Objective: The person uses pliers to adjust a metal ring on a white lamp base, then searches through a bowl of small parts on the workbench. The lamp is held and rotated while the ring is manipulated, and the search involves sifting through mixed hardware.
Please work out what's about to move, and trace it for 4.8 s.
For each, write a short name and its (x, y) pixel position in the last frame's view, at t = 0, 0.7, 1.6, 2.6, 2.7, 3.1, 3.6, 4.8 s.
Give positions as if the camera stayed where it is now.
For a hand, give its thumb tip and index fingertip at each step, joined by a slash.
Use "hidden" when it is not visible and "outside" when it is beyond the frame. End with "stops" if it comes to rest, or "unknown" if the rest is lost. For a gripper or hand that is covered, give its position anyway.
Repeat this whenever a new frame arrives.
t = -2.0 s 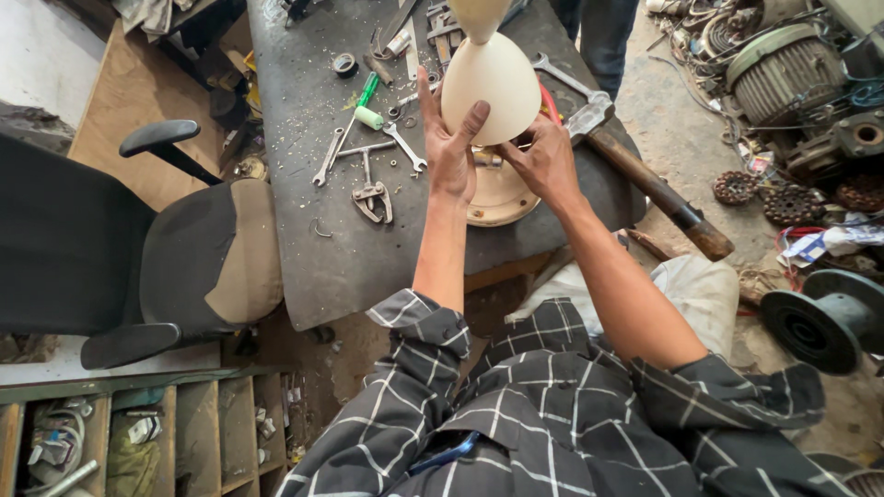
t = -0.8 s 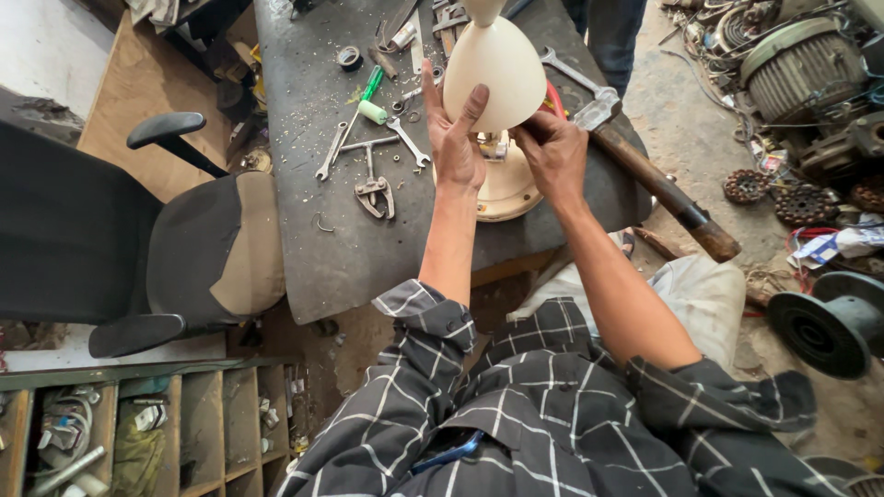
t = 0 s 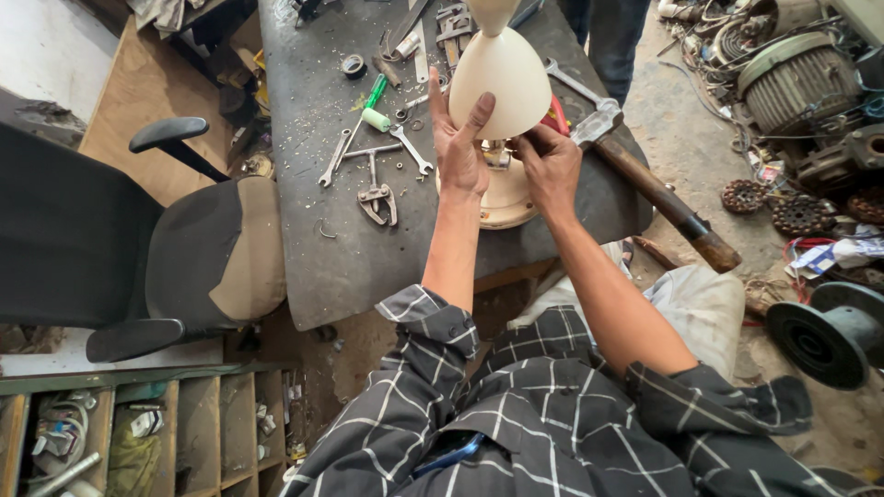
white lamp with cone cover and round base: (499, 119) (500, 119) (503, 119) (504, 119) (504, 120) (505, 120) (507, 119) (517, 128)
left hand: (488, 101)/(438, 69) (489, 102)/(439, 68) (497, 104)/(446, 68) (494, 104)/(445, 68) (495, 105)/(446, 69) (498, 103)/(448, 67) (503, 105)/(450, 66) (509, 105)/(461, 72)
right hand: (518, 135)/(513, 124) (505, 141)/(511, 120) (512, 143)/(517, 127) (510, 140)/(511, 127) (511, 140)/(512, 125) (512, 138)/(516, 128) (514, 140)/(511, 130) (381, 168)/(383, 171)

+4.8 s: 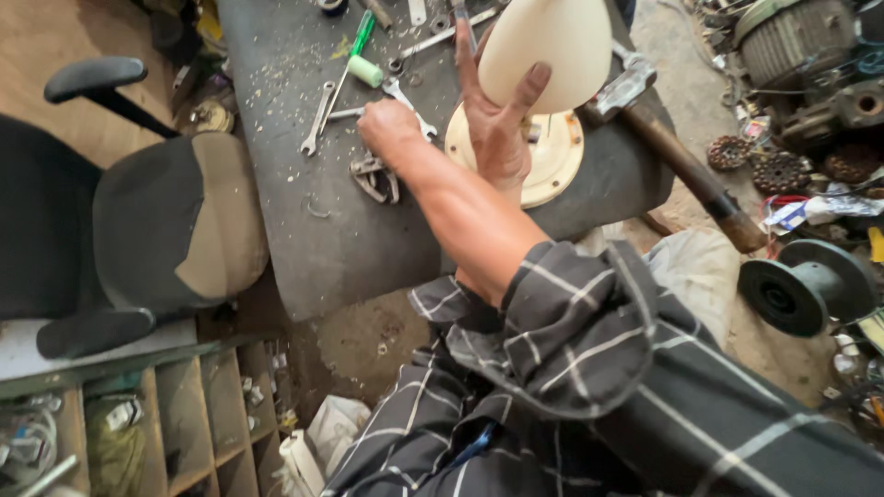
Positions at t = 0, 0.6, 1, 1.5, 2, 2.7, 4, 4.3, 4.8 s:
left hand: (533, 62)/(469, 15) (523, 65)/(463, 17) stops
right hand: (367, 127)/(369, 130) (363, 186)/(369, 167) (553, 113)/(561, 104) (534, 107)/(541, 83) stops

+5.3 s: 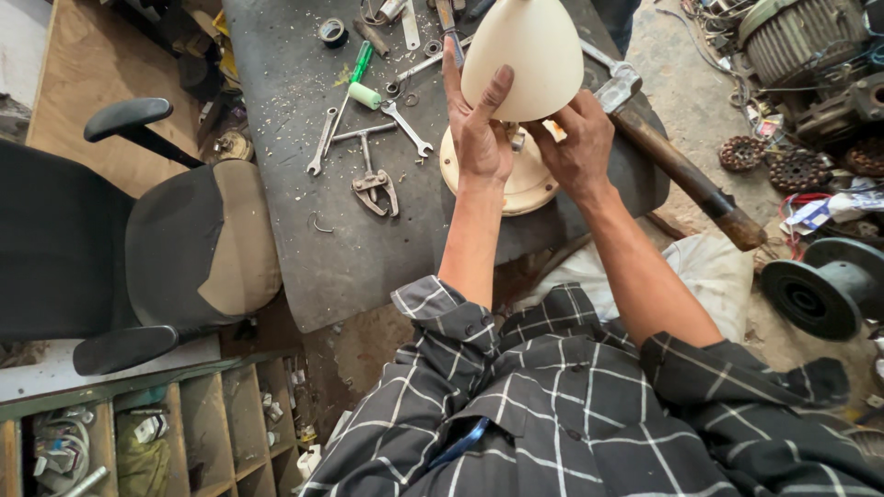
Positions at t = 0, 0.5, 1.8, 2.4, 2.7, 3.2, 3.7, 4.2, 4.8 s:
red-handled pliers: hidden hidden hidden hidden (565, 90) (634, 71) (606, 131) (590, 126) (582, 129)
left hand: (504, 76)/(453, 38) (500, 77)/(452, 42) (490, 70)/(443, 43) (488, 65)/(443, 41) (484, 64)/(441, 43) (490, 63)/(444, 39) (493, 65)/(445, 39) stops
right hand: (526, 119)/(535, 102) (521, 119)/(532, 105) (522, 92)/(550, 35) (526, 76)/(526, 22) (523, 45)/(537, 76) (628, 137)/(603, 79) (618, 162)/(622, 135) (610, 142)/(597, 113) (608, 155)/(601, 137)

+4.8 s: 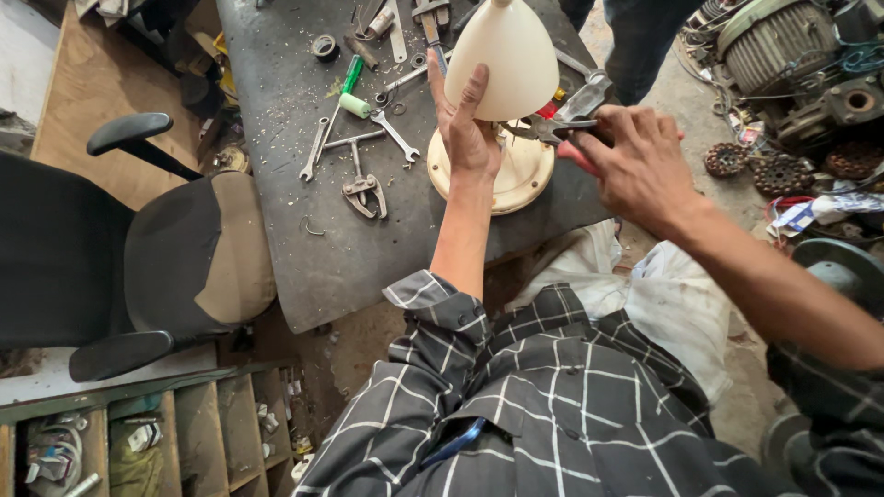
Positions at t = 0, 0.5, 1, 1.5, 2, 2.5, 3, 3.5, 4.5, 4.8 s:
red-handled pliers: (562, 134) (567, 147) (565, 140) (565, 142) (566, 160) (566, 148) (566, 146) (566, 166) (570, 123) (563, 135)
left hand: (479, 75)/(435, 50) (478, 74)/(437, 50) (482, 73)/(438, 48) (479, 73)/(438, 52) (480, 79)/(438, 53) (481, 79)/(441, 57) (481, 79)/(442, 59) (485, 80)/(446, 59) (490, 95)/(440, 58) (488, 95)/(438, 56)
right hand: (588, 157)/(581, 141) (604, 184)/(591, 164) (584, 164)/(579, 139) (572, 167)/(588, 147) (597, 204)/(567, 194) (579, 177)/(589, 170) (584, 176)/(596, 172) (607, 192)/(570, 197) (576, 141)/(581, 118) (563, 73)/(555, 29)

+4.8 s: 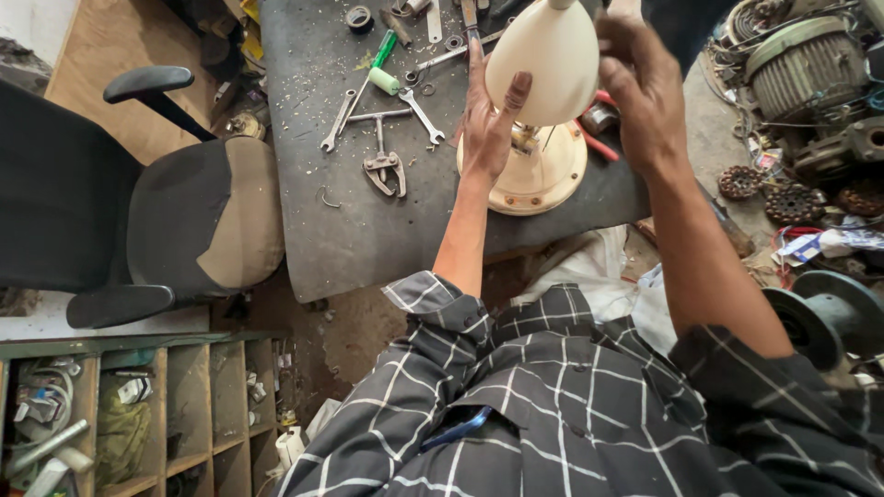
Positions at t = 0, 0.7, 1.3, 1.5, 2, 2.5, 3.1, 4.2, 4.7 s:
red-handled pliers: (594, 135) (594, 135) (594, 135) (594, 135) (594, 135) (594, 135) (594, 135) (579, 124) (593, 120)
small steel combination wrench: (338, 120) (338, 120) (339, 114) (339, 112) (459, 93) (471, 115) (486, 120) (501, 126) (499, 129)
left hand: (524, 82)/(474, 39) (429, 84)/(381, 38) (345, 115)/(320, 76) (361, 117)/(357, 98) (481, 85)/(489, 68) (493, 101)/(461, 65) (515, 103)/(479, 61) (544, 115)/(483, 42) (539, 116)/(470, 42)
right hand: (603, 69)/(600, 24) (536, 15)/(549, 7) (538, 17)/outside (534, 18)/outside (532, 13)/outside (530, 20)/outside (529, 22)/outside (581, 134)/(566, 105) (611, 152)/(612, 99)

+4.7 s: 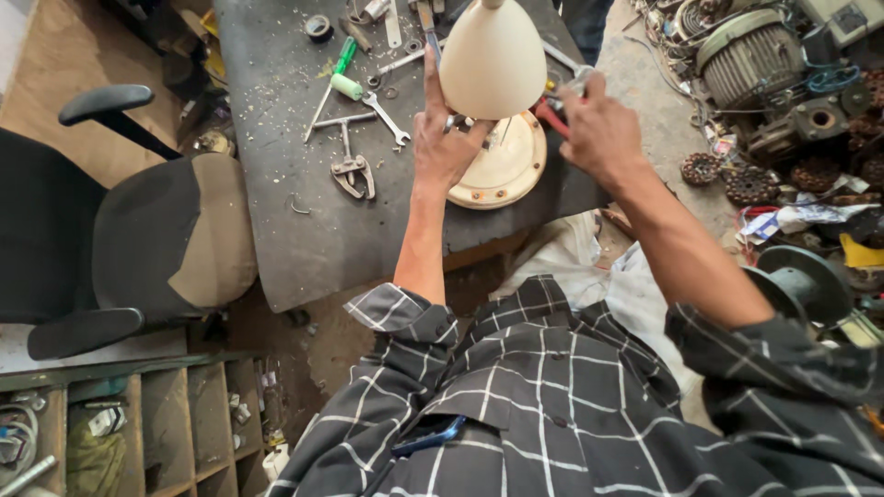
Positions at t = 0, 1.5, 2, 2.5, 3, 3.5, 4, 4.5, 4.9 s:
red-handled pliers: (552, 113) (560, 150) (557, 142) (557, 151) (558, 140) stops
left hand: (500, 112)/(427, 43) (495, 106)/(422, 42) (463, 104)/(427, 55) (466, 109)/(427, 53) (458, 96)/(427, 43) (462, 98)/(425, 48) (463, 97)/(429, 51) (462, 89)/(434, 41) (465, 88)/(440, 44)
right hand: (574, 144)/(570, 93) (601, 187)/(572, 181) (574, 164)/(575, 148) (599, 194)/(583, 187) (564, 162)/(582, 153) (594, 148)/(599, 108) (593, 179)/(581, 147) (595, 160)/(599, 110) (577, 152)/(594, 113)

